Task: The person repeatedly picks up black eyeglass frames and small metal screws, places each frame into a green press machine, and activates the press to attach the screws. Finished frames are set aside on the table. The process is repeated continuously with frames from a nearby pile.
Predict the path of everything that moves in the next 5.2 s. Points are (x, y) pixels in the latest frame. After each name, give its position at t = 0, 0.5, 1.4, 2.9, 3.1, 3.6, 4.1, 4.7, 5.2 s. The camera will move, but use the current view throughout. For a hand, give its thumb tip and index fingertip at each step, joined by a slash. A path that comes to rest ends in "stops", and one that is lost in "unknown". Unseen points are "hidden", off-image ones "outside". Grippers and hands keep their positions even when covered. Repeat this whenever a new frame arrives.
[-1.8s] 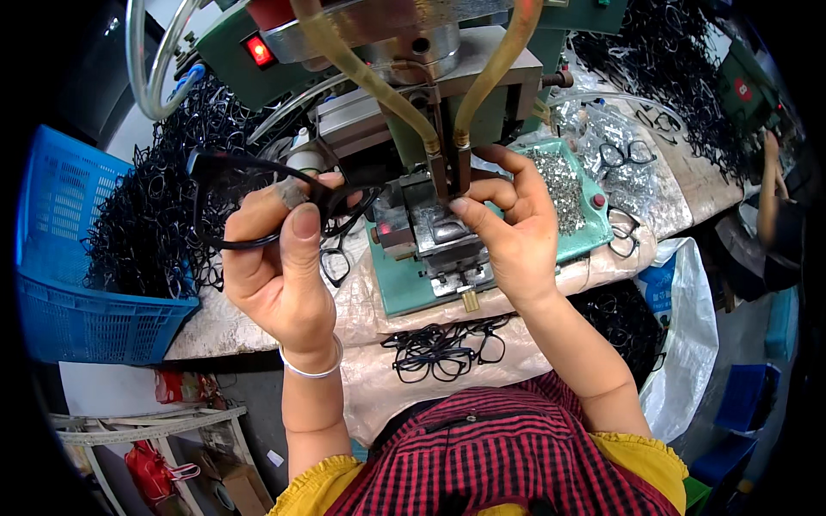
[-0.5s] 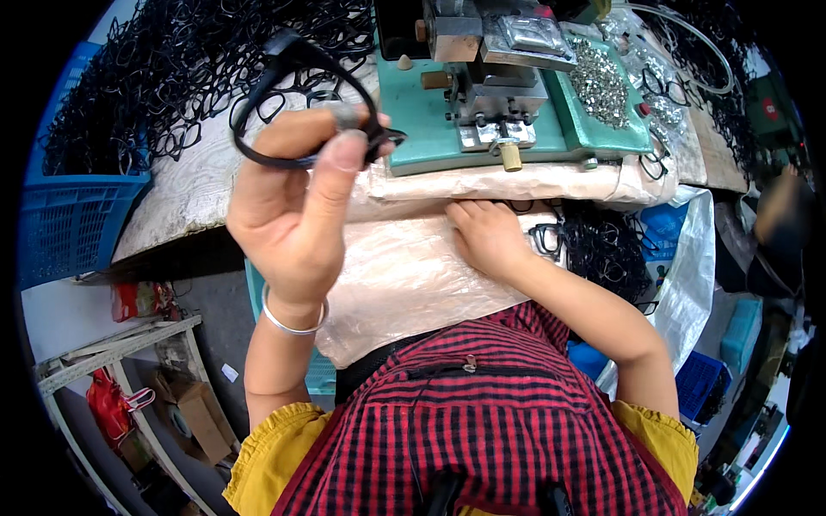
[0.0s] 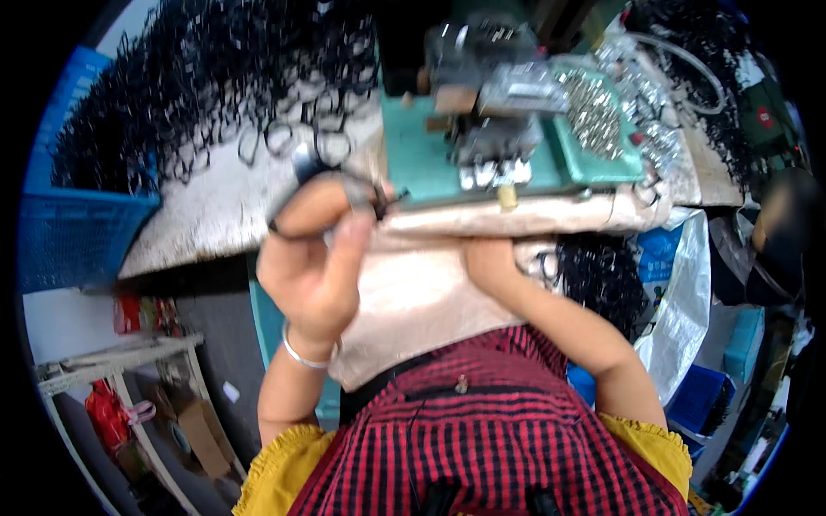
black eyeglass frame: (338, 193) (495, 186) (511, 190) (511, 190) hidden hidden hidden hidden hidden
black eyeglass frame: hidden hidden hidden (337, 49) (513, 194) (520, 182) (518, 173) stops
black eyeglass frame: hidden hidden hidden hidden hidden hidden hidden (259, 151) (297, 111)
left hand: (366, 216)/(358, 198) (528, 190)/(549, 174) (220, 142)/(218, 139) (431, 20)/(450, 23) (508, 191)/(525, 177) (516, 187)/(543, 175) (321, 142)/(331, 125) (243, 124)/(244, 142) (276, 101)/(282, 106)
right hand: (469, 247)/(472, 236) (620, 126)/(616, 124) (595, 112)/(597, 103) (567, 125)/(575, 73) (612, 167)/(621, 155) (572, 124)/(577, 113) (585, 125)/(593, 117) (595, 112)/(595, 107) (555, 87)/(556, 72)

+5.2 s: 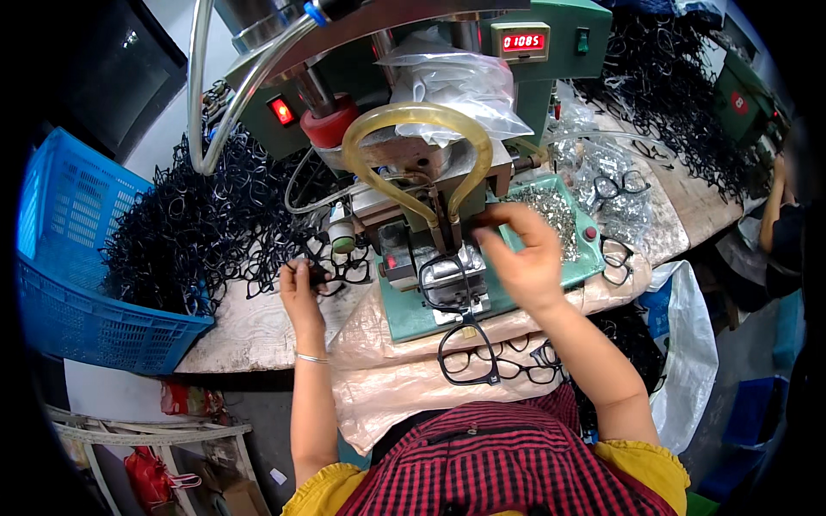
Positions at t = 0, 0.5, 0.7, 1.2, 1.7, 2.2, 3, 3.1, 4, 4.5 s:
black eyeglass frame: (314, 273) (314, 246) (414, 338) (466, 318) (453, 316) (453, 316) (453, 316) (453, 316) hidden hidden
black eyeglass frame: hidden hidden hidden hidden (299, 287) (339, 286) (282, 271) (289, 230) (470, 315) (470, 315)
bunch of black eyeglass frames: hidden hidden hidden hidden hidden hidden hidden hidden (299, 227) (320, 229)
left hand: (298, 262)/(303, 264) (312, 264)/(314, 253) (420, 328)/(424, 320) (450, 337)/(459, 328) (285, 296)/(283, 289) (335, 282)/(327, 283) (270, 277)/(272, 258) (274, 255)/(274, 238) (391, 368)/(382, 346) (330, 223)/(319, 219)
right hand: (488, 234)/(487, 221) (453, 253)/(464, 213) (522, 249)/(524, 220) (522, 213)/(524, 207) (557, 209)/(550, 203) (588, 262)/(589, 251) (453, 244)/(465, 201) (452, 249)/(464, 202) (544, 227)/(549, 214) (535, 223)/(537, 216)

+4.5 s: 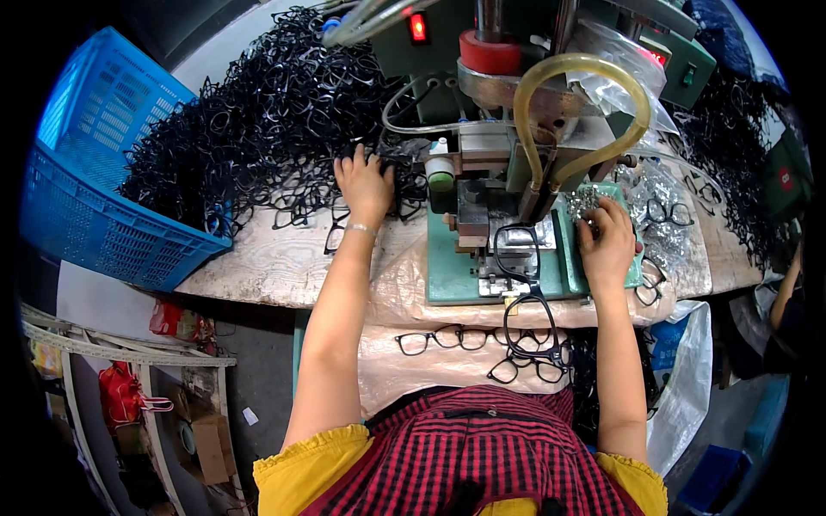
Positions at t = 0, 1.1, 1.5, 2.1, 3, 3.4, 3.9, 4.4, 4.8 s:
black eyeglass frame: hidden (395, 159) (518, 303) (528, 295) (522, 293) (522, 293) (522, 293) hidden hidden
black eyeglass frame: hidden hidden hidden hidden (304, 224) (354, 218) (404, 188) (529, 285) (526, 295)
bunch of black eyeglass frames: (370, 174) (368, 209) stops
left hand: (384, 170)/(373, 164) (408, 180)/(411, 162) (510, 317)/(518, 303) (511, 308)/(527, 295) (301, 190)/(308, 207) (339, 200)/(341, 198) (431, 205)/(430, 189) (515, 292)/(529, 284) (516, 308)/(529, 298)
right hand: (589, 223)/(593, 217) (528, 220)/(547, 184) (601, 241)/(609, 232) (616, 216)/(616, 209) (624, 282)/(629, 274) (544, 219)/(560, 189) (533, 239)/(556, 191) (590, 239)/(596, 231) (605, 254)/(607, 245)

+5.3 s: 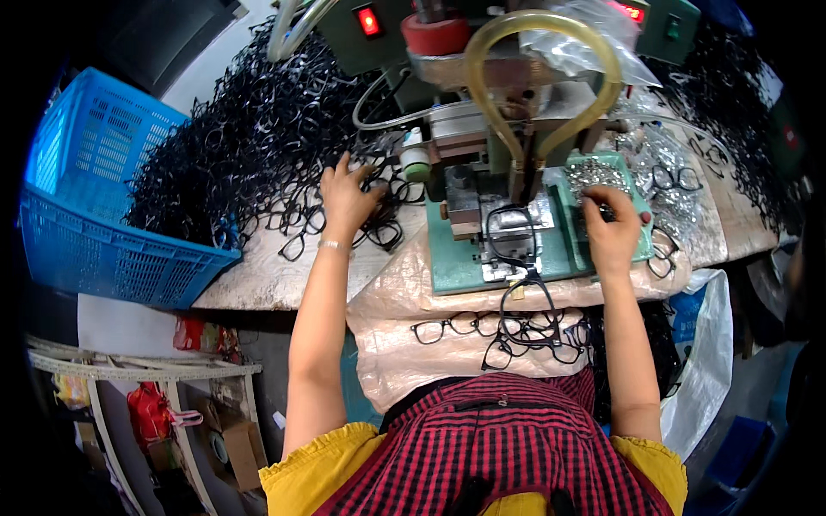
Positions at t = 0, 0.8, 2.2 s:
black eyeglass frame: hidden (384, 231) (532, 281)
bunch of black eyeglass frames: (359, 213) (345, 202) (345, 202)
left hand: (373, 187)/(361, 171) (358, 210)/(389, 219) (253, 236)/(274, 281)
right hand: (594, 205)/(594, 196) (536, 198)/(553, 166) (631, 212)/(625, 201)

